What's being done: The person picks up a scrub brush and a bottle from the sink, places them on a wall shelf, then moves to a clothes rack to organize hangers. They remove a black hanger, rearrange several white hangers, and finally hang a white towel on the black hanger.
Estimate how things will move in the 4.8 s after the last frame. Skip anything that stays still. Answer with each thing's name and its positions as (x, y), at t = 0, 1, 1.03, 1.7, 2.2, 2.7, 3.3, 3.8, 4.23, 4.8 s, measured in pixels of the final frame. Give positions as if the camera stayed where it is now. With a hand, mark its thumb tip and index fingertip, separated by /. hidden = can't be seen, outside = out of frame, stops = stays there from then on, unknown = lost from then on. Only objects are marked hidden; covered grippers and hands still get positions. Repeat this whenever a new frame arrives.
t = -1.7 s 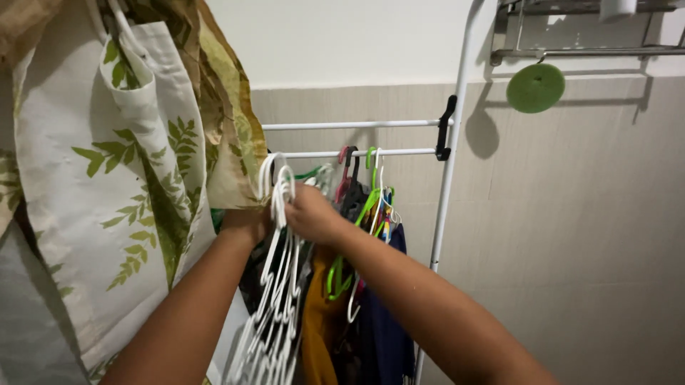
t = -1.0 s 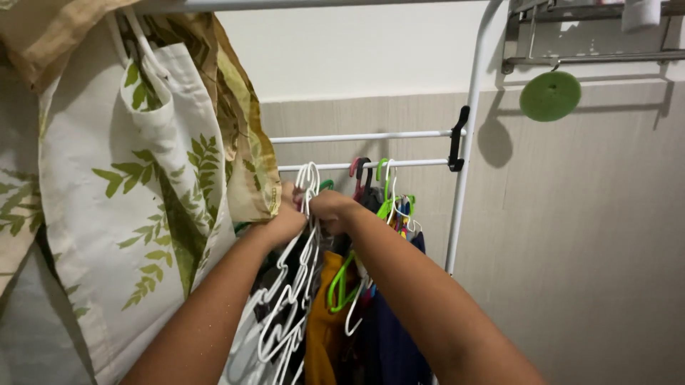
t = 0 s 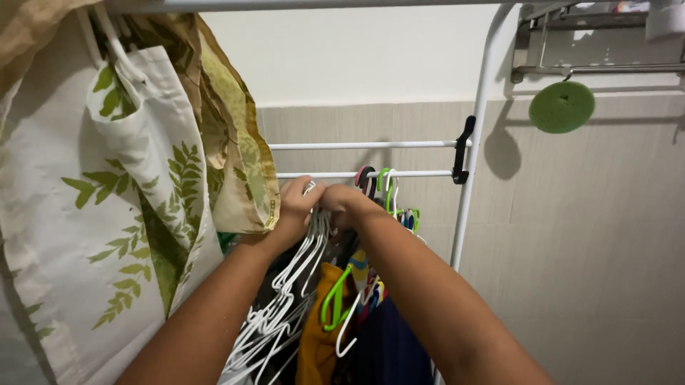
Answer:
bunch of white hangers: (287, 287) (285, 281) (283, 281) (286, 274) (282, 250) (229, 274) (293, 238) (296, 251) (300, 258) (289, 265)
left hand: (304, 204)/(322, 181) (309, 191)/(299, 179) (310, 190)/(298, 178) (300, 209)/(297, 184) (316, 187)/(290, 168) (315, 178)/(299, 176) (312, 172)/(305, 171) (311, 185)/(295, 180) (317, 193)/(287, 171) (304, 214)/(303, 183)
right hand: (314, 206)/(311, 207) (309, 196)/(307, 199) (308, 195)/(306, 198) (312, 197)/(311, 195) (316, 177)/(311, 177) (314, 180)/(310, 181) (309, 196)/(306, 190) (308, 208)/(304, 200) (322, 187)/(316, 179) (324, 211)/(315, 179)

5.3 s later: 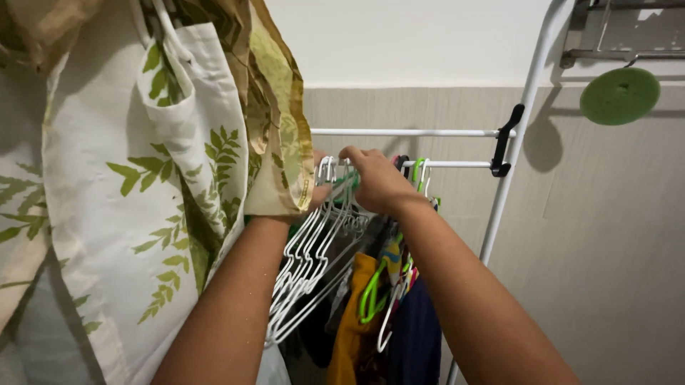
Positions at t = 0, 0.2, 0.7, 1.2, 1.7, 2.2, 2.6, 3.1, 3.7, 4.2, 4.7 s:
bunch of white hangers: (308, 255) (313, 256) (321, 258) (317, 256) (315, 254) (347, 270) (340, 246) stops
pink hanger with gray garment: (395, 163) (395, 163) (395, 163) (395, 163) (395, 163) (395, 163) hidden hidden hidden (392, 233) (395, 230)
green hanger with multicolored garment: (391, 251) (391, 251) (391, 251) (391, 251) (391, 251) (391, 251) (391, 251) (391, 251) (391, 251) (391, 251) (438, 244)
white hanger with navy scarf: (417, 321) (417, 321) (417, 321) (417, 321) (417, 321) (417, 321) (417, 321) (473, 313) (476, 304) (502, 308) (502, 308)
left hand: (329, 191)/(321, 156) (318, 177)/(314, 148) (293, 150)/(303, 135) (313, 183)/(323, 140) (314, 198)/(320, 149) (350, 183)/(342, 140) (407, 196)/(406, 147) (404, 186)/(401, 148) (392, 186)/(393, 143) (380, 190)/(401, 142) (386, 190)/(417, 143)
right hand: (365, 188)/(343, 157) (367, 192)/(337, 152) (365, 198)/(324, 155) (361, 203)/(336, 148) (356, 202)/(349, 148) (412, 189)/(398, 138) (437, 187)/(429, 146) (434, 186)/(431, 158) (475, 170)/(471, 158) (454, 178)/(430, 148) (447, 221)/(415, 216)

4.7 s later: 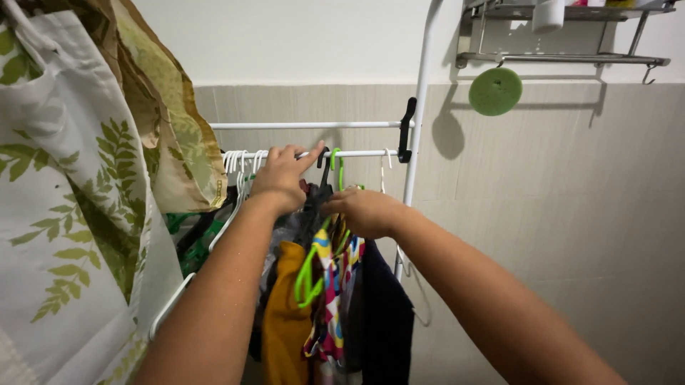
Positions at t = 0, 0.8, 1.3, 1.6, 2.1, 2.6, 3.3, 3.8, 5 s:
black hanger with mustard sweater: (287, 299) (314, 286) (313, 286) (305, 297) (310, 301) (300, 311) (419, 324) stops
green hanger with multicolored garment: (326, 237) (358, 242) (358, 242) (352, 236) (359, 239) (355, 234) (433, 214) stops
left hand: (294, 191)/(323, 144) (296, 186)/(313, 146) (306, 180)/(303, 148) (336, 209)/(335, 197) (332, 211)/(329, 201) (341, 206)/(336, 200) (348, 219)/(332, 194) (344, 255)/(319, 213) outside
right hand: (355, 218)/(326, 215) (339, 213)/(313, 208) (343, 209)/(326, 201) (354, 214)/(350, 212) (358, 218)/(358, 217) (356, 220)/(352, 210) (370, 224)/(371, 192) (375, 272)/(376, 218) outside

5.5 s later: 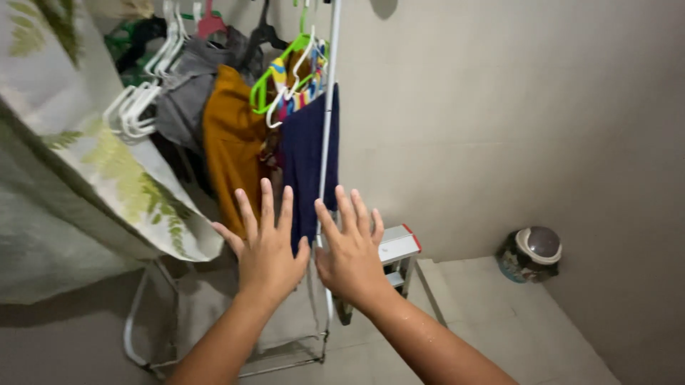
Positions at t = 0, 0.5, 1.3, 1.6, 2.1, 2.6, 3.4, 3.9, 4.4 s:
white ribbed towel: (294, 315) (294, 315) (294, 315) (294, 315) (294, 315) (294, 315) (294, 315) (324, 272) (323, 283)
left hand: (304, 242)/(286, 189) (334, 253)/(316, 202) (278, 290)/(271, 254) (294, 294)/(289, 261) (314, 292)/(304, 255) (317, 301)/(298, 262) (318, 305)/(302, 269) (319, 304)/(307, 268) (326, 300)/(311, 263)
right hand: (320, 251)/(319, 203) (350, 262)/(347, 218) (330, 302)/(329, 265) (334, 309)/(331, 274) (336, 299)/(331, 267) (330, 310)/(332, 274) (327, 318)/(330, 277) (331, 310)/(333, 284) (332, 296)/(331, 274)

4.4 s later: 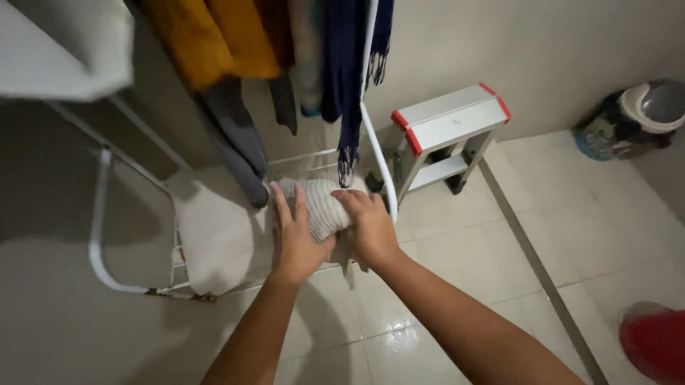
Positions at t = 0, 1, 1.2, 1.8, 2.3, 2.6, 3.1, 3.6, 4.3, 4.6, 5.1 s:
left hand: (333, 236)/(297, 182) (433, 139)/(419, 124) (460, 103)/(465, 105) (494, 129)/(512, 141) (406, 103)/(433, 105) (457, 71)/(470, 78) (569, 141)/(560, 77) (537, 156)/(531, 67) (630, 70)/outside (657, 109)/(623, 92) outside
right hand: (341, 230)/(334, 194) (538, 115)/(571, 51) (614, 84)/outside (591, 134)/(617, 100) outside outside outside outside unknown

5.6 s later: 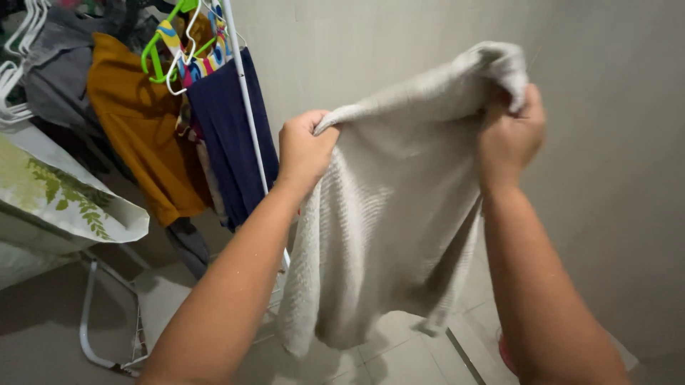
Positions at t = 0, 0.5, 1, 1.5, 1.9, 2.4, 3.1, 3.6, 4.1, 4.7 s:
bunch of white hangers: (21, 59) (21, 59) (21, 59) (21, 59) (21, 59) (21, 59) outside outside outside outside
white ribbed towel: (391, 198) (351, 221) (273, 258) (181, 249) (65, 278) outside outside outside outside outside
left hand: (337, 123)/(340, 119) (353, 137)/(354, 147) (260, 159)/(242, 151) (164, 191)/(173, 188) (39, 163)/(40, 162) outside outside outside outside outside
right hand: (494, 92)/(498, 89) (406, 114)/(397, 122) (267, 182)/(263, 163) (146, 154)/(155, 134) (19, 220)/(15, 170) outside outside outside outside outside

